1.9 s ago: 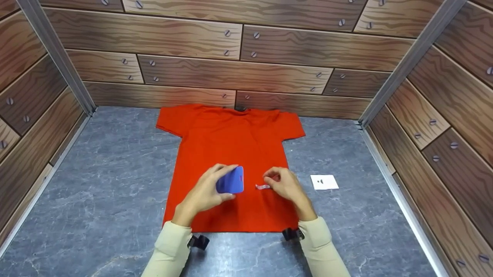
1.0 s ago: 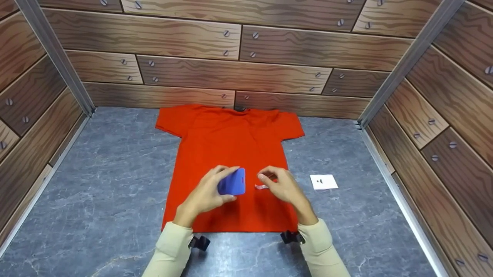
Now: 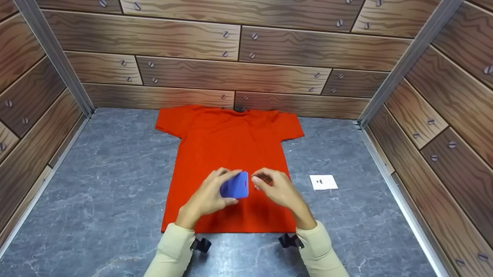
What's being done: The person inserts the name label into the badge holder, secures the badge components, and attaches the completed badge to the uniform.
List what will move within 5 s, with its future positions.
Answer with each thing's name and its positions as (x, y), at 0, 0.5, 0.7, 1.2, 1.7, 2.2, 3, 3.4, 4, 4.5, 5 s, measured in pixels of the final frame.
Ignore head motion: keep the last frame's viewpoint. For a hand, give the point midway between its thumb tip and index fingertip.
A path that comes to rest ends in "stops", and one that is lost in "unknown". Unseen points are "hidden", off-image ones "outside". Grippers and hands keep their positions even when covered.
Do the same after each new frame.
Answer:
blue badge holder frame with clear window: (234, 185) (235, 186) (235, 186) (236, 187) (238, 188) (239, 189) (241, 189) (241, 189) (242, 190) stops
solid blue badge back plate: (235, 185) (236, 186) (236, 186) (237, 187) (239, 189) (240, 190) (241, 189) (241, 189) (242, 190) stops

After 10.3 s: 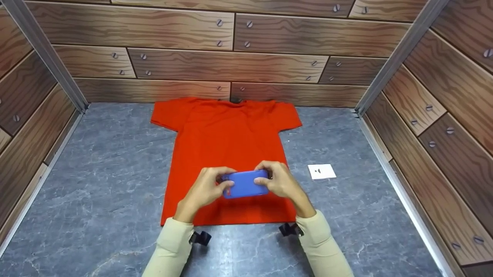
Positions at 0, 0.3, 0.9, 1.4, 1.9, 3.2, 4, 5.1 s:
blue badge holder frame with clear window: (244, 185) (244, 184) (244, 185) (245, 186) (244, 187) (244, 188) (241, 187) (234, 186)
solid blue badge back plate: (249, 184) (249, 184) (251, 184) (252, 185) (252, 186) (255, 187) (256, 186) (259, 184)
right hand: (261, 180) (261, 180) (262, 181) (263, 182) (263, 183) (266, 183) (269, 183) (272, 182)

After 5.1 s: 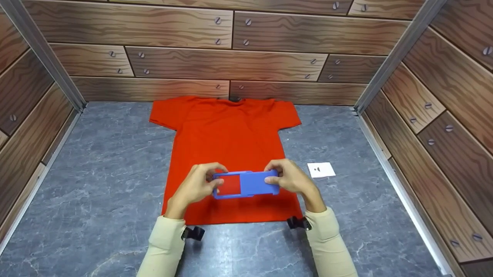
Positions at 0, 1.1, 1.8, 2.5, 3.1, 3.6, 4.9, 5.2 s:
blue badge holder frame with clear window: (233, 185) (218, 178) stops
solid blue badge back plate: (259, 183) (261, 184) (258, 189) (256, 193) stops
left hand: (235, 181) (219, 175) stops
right hand: (272, 181) (273, 182) (270, 186) (266, 190) (266, 190) (266, 192) (294, 173) (300, 172)

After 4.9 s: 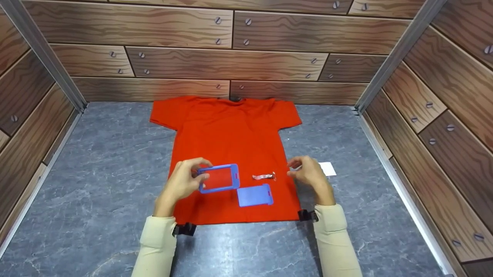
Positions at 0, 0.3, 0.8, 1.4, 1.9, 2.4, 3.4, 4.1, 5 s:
blue badge holder frame with clear window: (219, 178) (218, 178) (218, 178) (218, 178) (218, 178) (218, 178) (219, 179) (224, 181) (231, 183)
white paper name label: (325, 168) (325, 168) (325, 168) (313, 167) (312, 169) (310, 171) (305, 174) (287, 170) (250, 180)
left hand: (220, 175) (220, 175) (220, 175) (220, 175) (220, 175) (220, 175) (220, 175) (225, 177) (232, 179)
right hand: (294, 173) (300, 171) (314, 171) (318, 173) (318, 173) (318, 171) (312, 165) (298, 164) (263, 174)

